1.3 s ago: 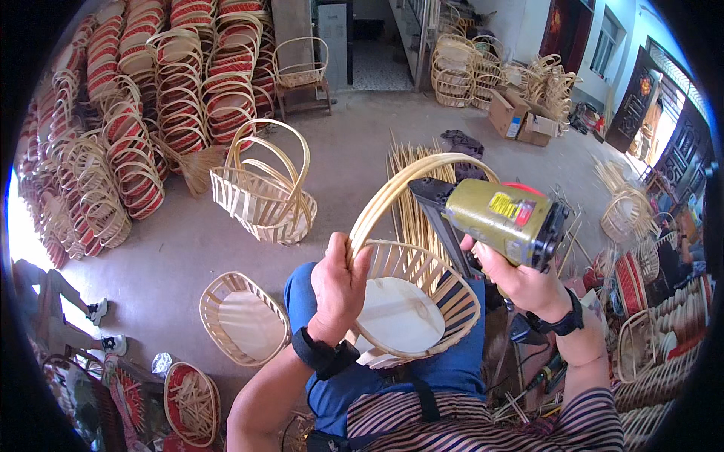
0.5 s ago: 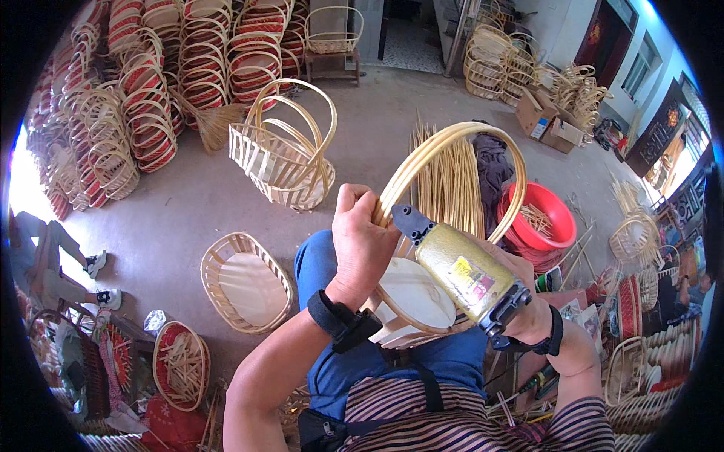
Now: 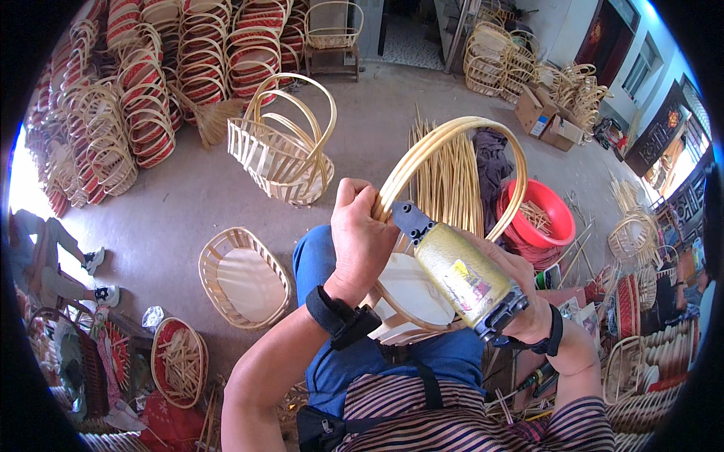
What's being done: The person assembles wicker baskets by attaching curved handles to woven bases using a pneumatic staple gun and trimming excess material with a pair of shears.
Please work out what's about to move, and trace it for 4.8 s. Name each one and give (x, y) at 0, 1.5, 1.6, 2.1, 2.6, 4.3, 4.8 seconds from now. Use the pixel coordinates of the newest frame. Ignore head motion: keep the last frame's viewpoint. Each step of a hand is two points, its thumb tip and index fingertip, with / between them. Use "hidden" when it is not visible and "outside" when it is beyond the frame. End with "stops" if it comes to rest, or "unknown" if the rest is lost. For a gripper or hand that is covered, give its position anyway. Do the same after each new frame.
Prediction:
wicker basket with curved handle: (416, 271) (378, 258) (372, 265) (378, 277) (388, 273) (380, 293) (359, 266)
olive staple gun with silver magazine: (458, 275) (536, 324) stops
yellow-green staple gun with black grip: hidden (508, 376) (515, 374) (550, 362) (533, 335) (459, 280) (530, 348)
left hand: (408, 194)/(387, 197) (375, 223)/(348, 231) (380, 227)/(351, 235) (395, 297)/(401, 233) (405, 293)/(412, 233) (414, 298)/(387, 223) (360, 241)/(340, 200)
right hand: (464, 292)/(468, 220) (536, 330)/(533, 334) (539, 340)/(538, 344) (547, 354)/(546, 359) (527, 352)/(523, 348) (460, 304)/(455, 281) (517, 368)/(538, 353)

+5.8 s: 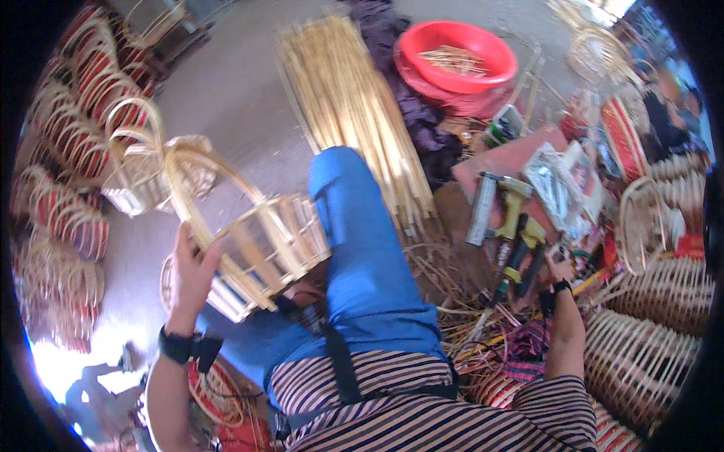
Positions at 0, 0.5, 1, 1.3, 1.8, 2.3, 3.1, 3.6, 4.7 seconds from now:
wicker basket with curved handle: (251, 246) (288, 225) (304, 216) (306, 214) (231, 214) (221, 274) (223, 282) (223, 277) (321, 182)
white-handled shears: (559, 251) (508, 227) (266, 306) (248, 312) (284, 301) (248, 306) (245, 306) (231, 277) hidden
left hand: (224, 236)/(203, 207) (253, 180)/(218, 166) (272, 164)/(232, 154) (275, 162)/(236, 153) (131, 250)/(134, 241) (168, 320)/(173, 313) (167, 329)/(174, 321) (164, 326)/(172, 317) (325, 169)/(314, 169)
right hand: (547, 244)/(572, 248) (523, 217)/(522, 194) (395, 266)/(372, 233) (377, 259)/(371, 232) (381, 275)/(370, 258) (350, 278)/(332, 284) (331, 301)/(337, 303) (330, 269)/(332, 285) (436, 236)/(431, 217)

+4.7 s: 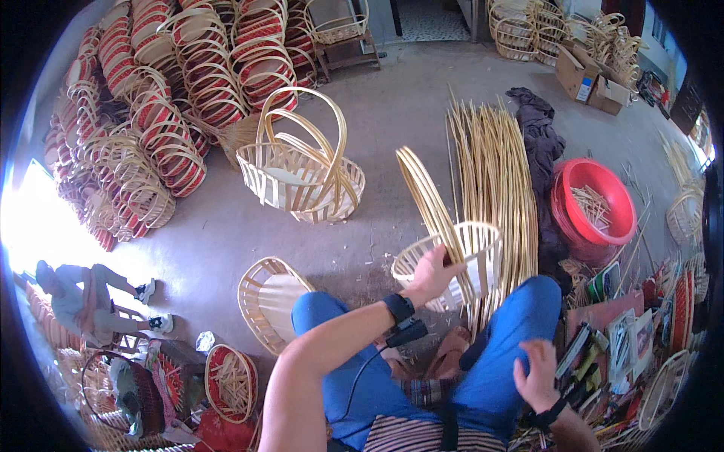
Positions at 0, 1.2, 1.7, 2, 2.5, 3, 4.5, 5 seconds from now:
wicker basket with curved handle: (448, 260) (391, 127) stops
long straight wicker strip: hidden hidden hidden hidden hidden (444, 240) (449, 231) (457, 201)
left hand: (469, 256)/(456, 249) (275, 316)/(284, 320) (253, 311)/(262, 314) (249, 328)/(251, 309) (238, 316)/(248, 325) (224, 316)/(238, 326) (231, 313)/(244, 323) (250, 309)/(260, 317)
right hand: (527, 352)/(532, 335) (496, 328)/(497, 319) (469, 323)/(469, 318) (484, 321)/(485, 320) (511, 315)/(511, 317) (480, 329)/(488, 333) (469, 317)/(473, 315) (506, 293)/(511, 298)

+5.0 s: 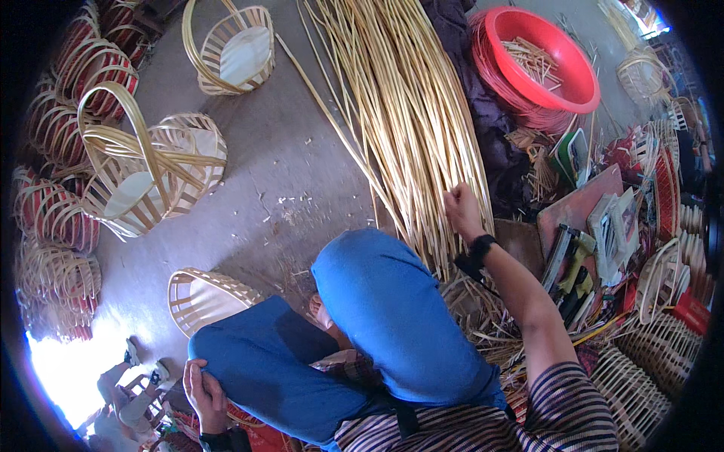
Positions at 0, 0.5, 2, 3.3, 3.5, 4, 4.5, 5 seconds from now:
long kinked wicker strip: (436, 130) (504, 139) (318, 283) (401, 217) (480, 25) (605, 141) (603, 103) (603, 103)
left hand: (199, 357)/(212, 354) (227, 307)/(235, 303) (286, 278)/(290, 283) (205, 333)/(185, 321) (225, 319)/(232, 313) (237, 320)/(255, 324) (236, 327)/(258, 332) (230, 336)/(254, 344)
right hand: (448, 184)/(455, 186) (538, 245)/(539, 235) (434, 161)/(447, 166) (510, 197)/(517, 196) (516, 216)/(521, 218) (549, 182)/(541, 188) (508, 174)/(512, 169) (445, 219)/(446, 212)

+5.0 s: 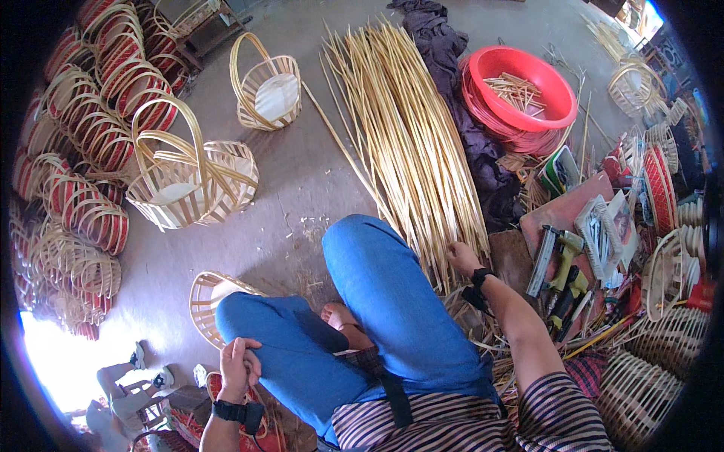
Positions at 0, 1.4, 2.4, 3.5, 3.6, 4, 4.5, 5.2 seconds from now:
long wicker strip: hidden hidden (439, 170) (444, 144) (405, 94) (278, 242) (275, 238) (337, 210)
left hand: (243, 327)/(265, 339) (247, 335)/(272, 356) (264, 309)/(284, 323) (272, 298)/(280, 296) (263, 290)/(266, 283) (206, 275)/(180, 251) (237, 283)/(233, 291) (275, 274)/(264, 264)
right hand: (453, 246)/(454, 241) (438, 252)/(451, 245) (473, 259)/(476, 253) (497, 222)/(495, 227) (506, 234)/(505, 240) (492, 194)/(503, 195) (401, 171)/(420, 163) (451, 170)/(458, 176)

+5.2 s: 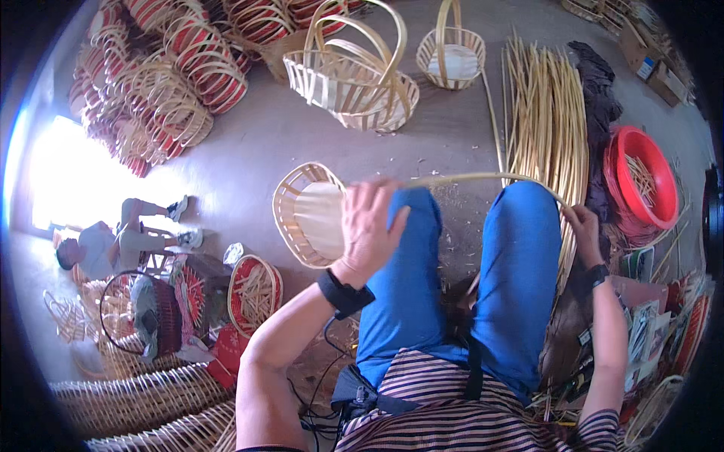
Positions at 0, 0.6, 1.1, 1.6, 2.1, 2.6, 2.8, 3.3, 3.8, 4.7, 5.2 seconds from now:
yellow-green staple gun with black grip: (605, 352) (605, 352) (605, 352) (605, 352) (605, 352) (605, 352) (605, 352) (605, 352) (605, 352) (603, 334) (525, 325)
white-handled shears: (601, 375) (601, 375) (601, 375) (601, 375) (601, 375) (601, 375) (601, 375) (593, 362) (598, 370) (602, 382) (605, 395)
long wicker strip: (464, 177) (632, 111) (591, 110) (580, 114) (468, 131) (430, 69) (451, 58) (449, 48) (436, 50) (487, 128) (495, 128)
oval wicker basket base without handle: (317, 215) (330, 220) (315, 212) (361, 139) (469, 229) (463, 222) (469, 228) (466, 221) (461, 223) (477, 236) (476, 240)
left hand: (406, 191)/(402, 176) (378, 273)/(366, 255) (330, 228)/(324, 234) (324, 115)/(309, 123) (493, 195)/(466, 189) (454, 229)/(467, 170) (449, 245)/(479, 180) (449, 240)/(473, 165) (441, 229)/(462, 155) (493, 245)/(516, 168) (506, 251)/(523, 171)
right hand: (570, 200)/(570, 209) (640, 263)/(633, 281) (626, 259)/(618, 267) (589, 236)/(587, 204) (470, 253)/(463, 251) (435, 253)/(423, 263) (507, 290)/(503, 289) (584, 349)/(573, 358) (597, 354)/(605, 362) (600, 339)/(602, 331) (516, 344)/(521, 323)

